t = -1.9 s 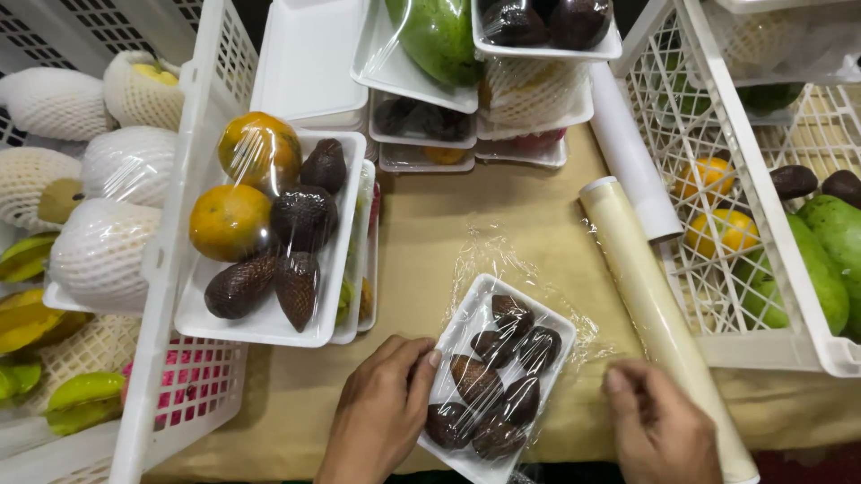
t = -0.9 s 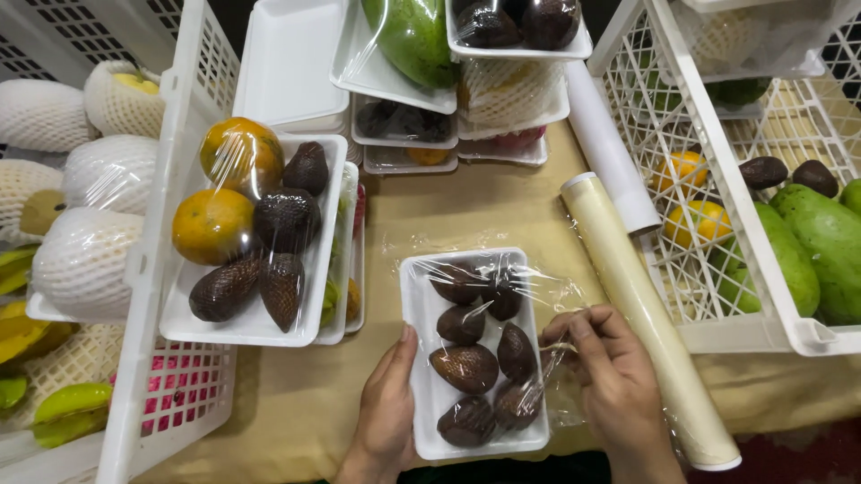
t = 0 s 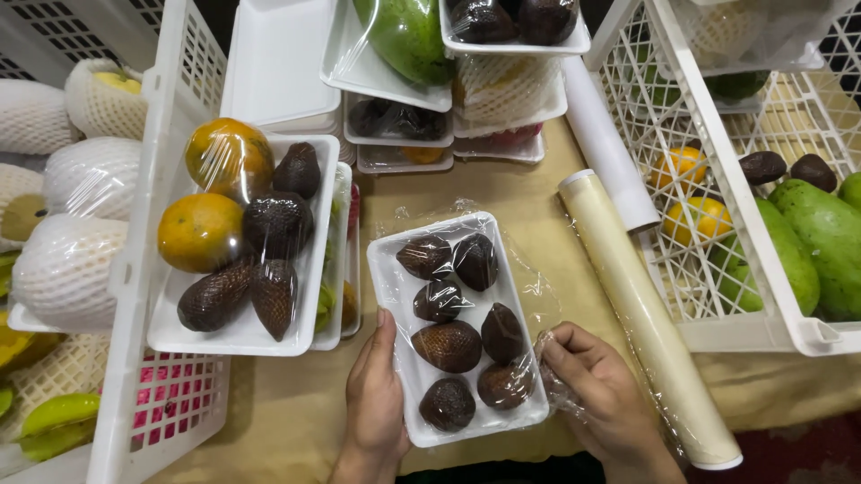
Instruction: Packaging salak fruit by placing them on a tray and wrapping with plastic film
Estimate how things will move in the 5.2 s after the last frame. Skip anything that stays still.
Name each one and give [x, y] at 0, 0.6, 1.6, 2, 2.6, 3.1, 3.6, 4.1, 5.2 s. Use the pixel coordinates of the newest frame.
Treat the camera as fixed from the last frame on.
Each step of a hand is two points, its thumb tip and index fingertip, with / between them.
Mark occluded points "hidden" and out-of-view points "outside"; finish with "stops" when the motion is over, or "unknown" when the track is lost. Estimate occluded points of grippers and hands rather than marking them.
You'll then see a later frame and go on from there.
white foam tray of salak fruit: [457, 329] [461, 317] [452, 307] [441, 301] [457, 318] [456, 321] [454, 319] [496, 321] [473, 354]
clear plastic film sheet: [471, 323] [477, 311] [455, 303] [451, 303] [469, 311] [470, 316] [466, 313] [496, 316] [485, 343]
left hand: [383, 312]/[416, 281] [384, 302]/[417, 272] [390, 297]/[401, 278] [373, 293]/[382, 273] [393, 300]/[411, 279] [393, 302]/[410, 284] [387, 300]/[407, 279] [423, 301]/[444, 284] [413, 329]/[428, 307]
right hand: [548, 343]/[545, 353] [576, 311]/[572, 324] [524, 342]/[526, 331] [563, 344]/[566, 354] [560, 283]/[559, 294] [580, 287]/[532, 294] [559, 290]/[561, 303] [578, 282]/[577, 278] [578, 269]/[577, 238]

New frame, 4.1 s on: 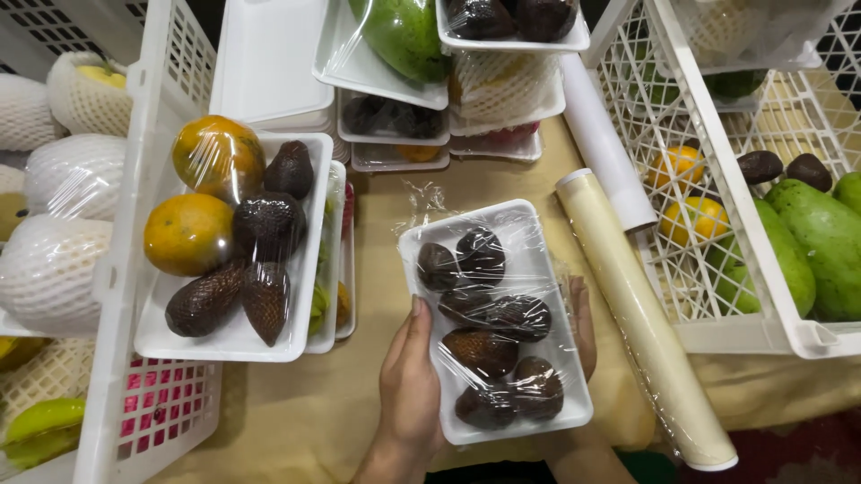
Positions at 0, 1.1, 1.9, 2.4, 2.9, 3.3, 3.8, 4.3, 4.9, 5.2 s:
white foam tray of salak fruit: [494, 323] [470, 356] [480, 388] [476, 376] [477, 374] [477, 379] [494, 363] [478, 349] stops
clear plastic film sheet: [494, 317] [483, 345] [487, 378] [480, 367] [483, 353] [484, 368] [496, 360] [487, 347] [488, 352] [480, 353]
left hand: [419, 303]/[441, 285] [409, 331]/[425, 308] [433, 345]/[466, 325] [427, 327]/[456, 305] [429, 324]/[463, 306] [429, 333]/[456, 312] [430, 320]/[441, 302] [414, 315]/[433, 281] [416, 303]/[450, 290] [408, 301]/[440, 282]
right hand: [577, 283]/[575, 278] [576, 271]/[575, 239] [542, 268]/[534, 267] [489, 203]/[500, 237] [478, 203]/[493, 221] [466, 211]/[482, 224] [467, 295]/[452, 247] [592, 253]/[554, 250] [577, 262]/[567, 296] [563, 261]/[555, 292]

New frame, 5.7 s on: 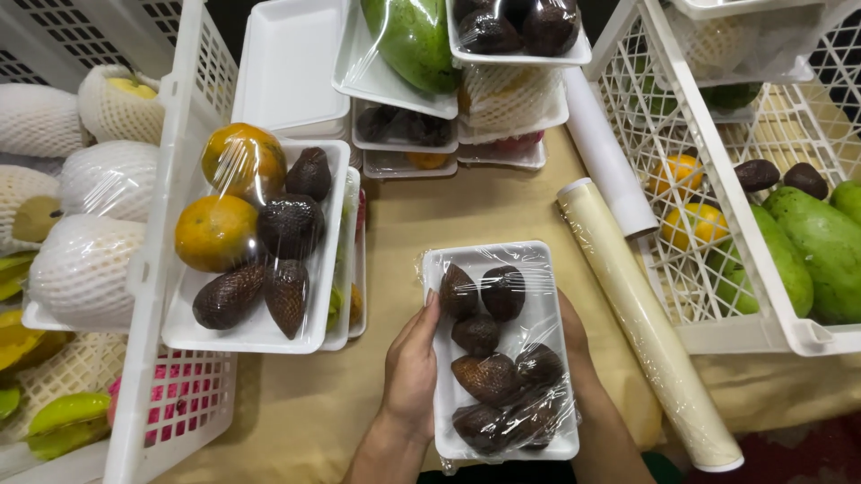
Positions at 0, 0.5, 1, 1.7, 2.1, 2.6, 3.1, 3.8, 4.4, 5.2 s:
white foam tray of salak fruit: [499, 351] [489, 329] [461, 293] [462, 288] [470, 295] [487, 294] [492, 299] [531, 325] [482, 385] [475, 364]
clear plastic film sheet: [499, 351] [489, 329] [464, 295] [472, 299] [477, 300] [491, 300] [494, 302] [529, 328] [482, 384] [476, 361]
left hand: [434, 296]/[460, 276] [416, 281]/[464, 256] [387, 287]/[408, 244] [380, 286]/[399, 247] [390, 290]/[413, 251] [403, 286]/[437, 248] [416, 312]/[437, 267] [459, 445]/[485, 366] [469, 294]/[503, 302] [440, 278]/[472, 282]
right hand: [548, 276]/[539, 278] [584, 302]/[593, 293] [530, 347]/[531, 359] [590, 370]/[586, 378] [589, 336]/[614, 327] [609, 338]/[624, 334] [578, 321]/[592, 310] [632, 300]/[614, 277] [534, 299]/[504, 297] [522, 283]/[528, 289]

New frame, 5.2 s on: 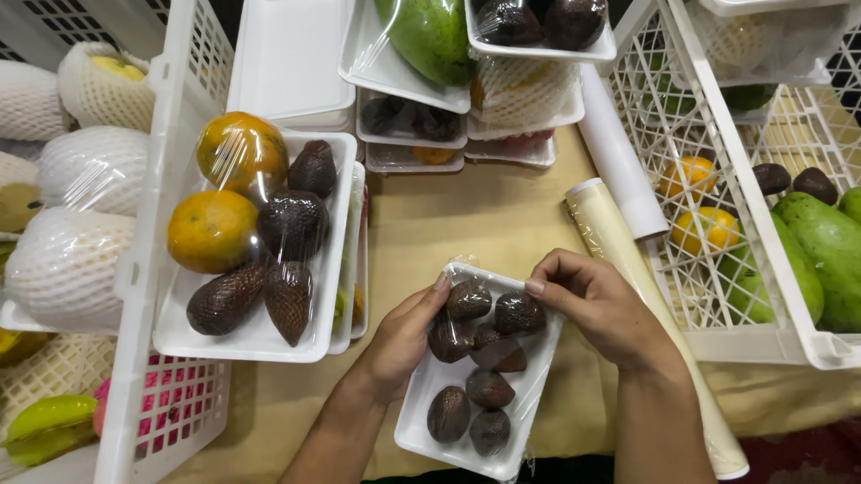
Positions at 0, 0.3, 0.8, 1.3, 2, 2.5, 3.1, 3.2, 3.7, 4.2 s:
white foam tray of salak fruit: [480, 370] [482, 377] [482, 368] [482, 370] [511, 361] [488, 344] [487, 343] [493, 345] [511, 342] [480, 318]
clear plastic film sheet: [482, 367] [484, 373] [485, 365] [486, 366] [514, 361] [491, 344] [489, 343] [493, 345] [511, 342] [482, 319]
left hand: [445, 281]/[477, 284] [446, 286]/[480, 285] [439, 280]/[475, 274] [429, 273]/[470, 273] [440, 265]/[490, 262] [416, 264]/[469, 258] [415, 264]/[463, 254] [417, 265]/[466, 255] [418, 270]/[469, 255] [378, 262]/[427, 233]
right hand: [530, 286]/[535, 293] [545, 270]/[551, 284] [551, 269]/[554, 277] [552, 254]/[557, 261] [544, 271]/[546, 244] [557, 288]/[534, 291] [556, 272]/[551, 287] [540, 279]/[533, 285] [541, 298]/[538, 272] [589, 390]/[580, 356]

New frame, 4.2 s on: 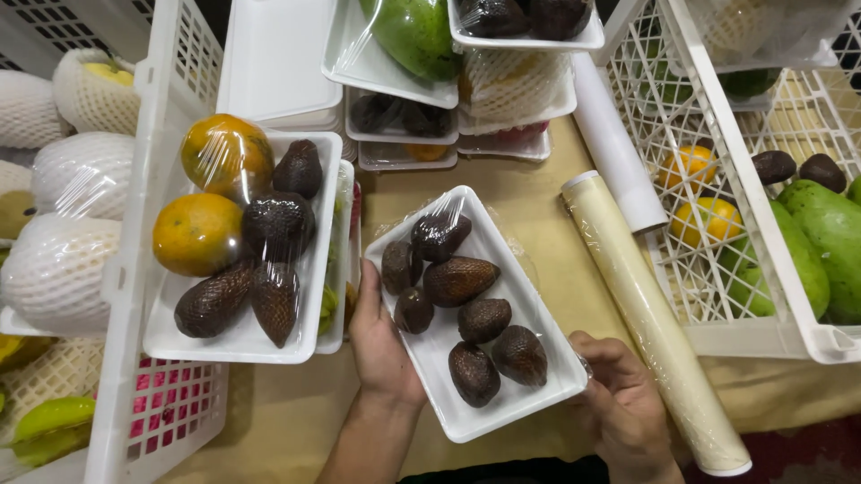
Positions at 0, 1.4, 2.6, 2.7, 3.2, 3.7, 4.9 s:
white foam tray of salak fruit: [474, 315] [478, 327] [510, 324] [497, 319] [480, 298] [495, 308] [483, 340]
clear plastic film sheet: [476, 315] [491, 325] [512, 328] [501, 323] [482, 299] [495, 308] [483, 339]
left hand: [370, 259]/[420, 230] [380, 266]/[430, 238] [391, 295]/[434, 250] [381, 298]/[423, 248] [362, 291]/[395, 239] [377, 286]/[421, 243] [419, 264]/[462, 251]
right hand: [585, 386]/[577, 352] [599, 318]/[594, 328] [572, 328]/[582, 315] [585, 336]/[590, 319] [576, 363]/[570, 354] [565, 369]/[551, 342] [549, 280]/[541, 300]

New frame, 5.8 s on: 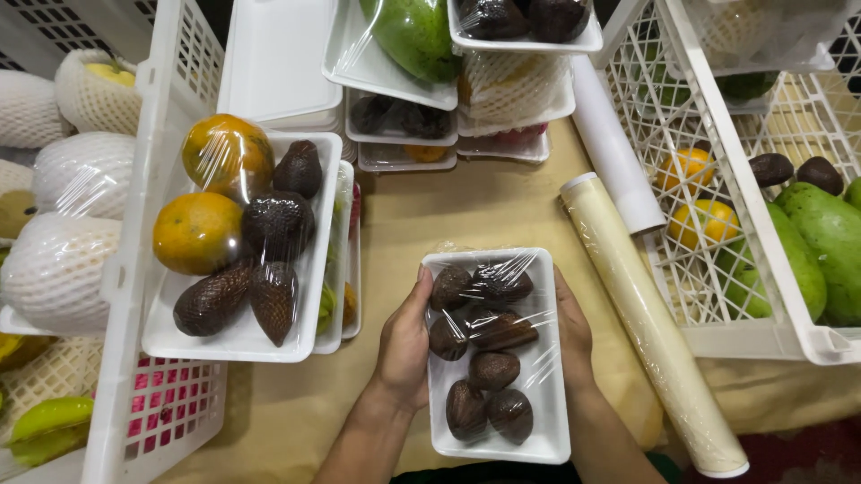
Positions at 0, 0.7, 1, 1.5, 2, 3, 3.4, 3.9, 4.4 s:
white foam tray of salak fruit: [495, 355] [498, 385] [495, 397] [497, 406] [494, 398] [484, 354] [490, 345] [495, 347] [489, 313]
clear plastic film sheet: [495, 354] [498, 381] [495, 395] [497, 403] [494, 398] [484, 354] [490, 345] [495, 347] [489, 313]
left hand: [429, 271]/[480, 268] [460, 293]/[493, 289] [477, 304]/[513, 294] [475, 312]/[509, 315] [465, 296]/[486, 303] [408, 277]/[404, 268] [411, 262]/[465, 250] [411, 261]/[482, 271] [377, 290]/[412, 246]
right hand: [546, 276]/[539, 258] [536, 267]/[517, 266] [502, 293]/[510, 308] [499, 291]/[500, 304] [496, 290]/[505, 278] [539, 305]/[522, 286] [536, 322]/[511, 293] [547, 319]/[515, 308] [586, 337]/[544, 308]

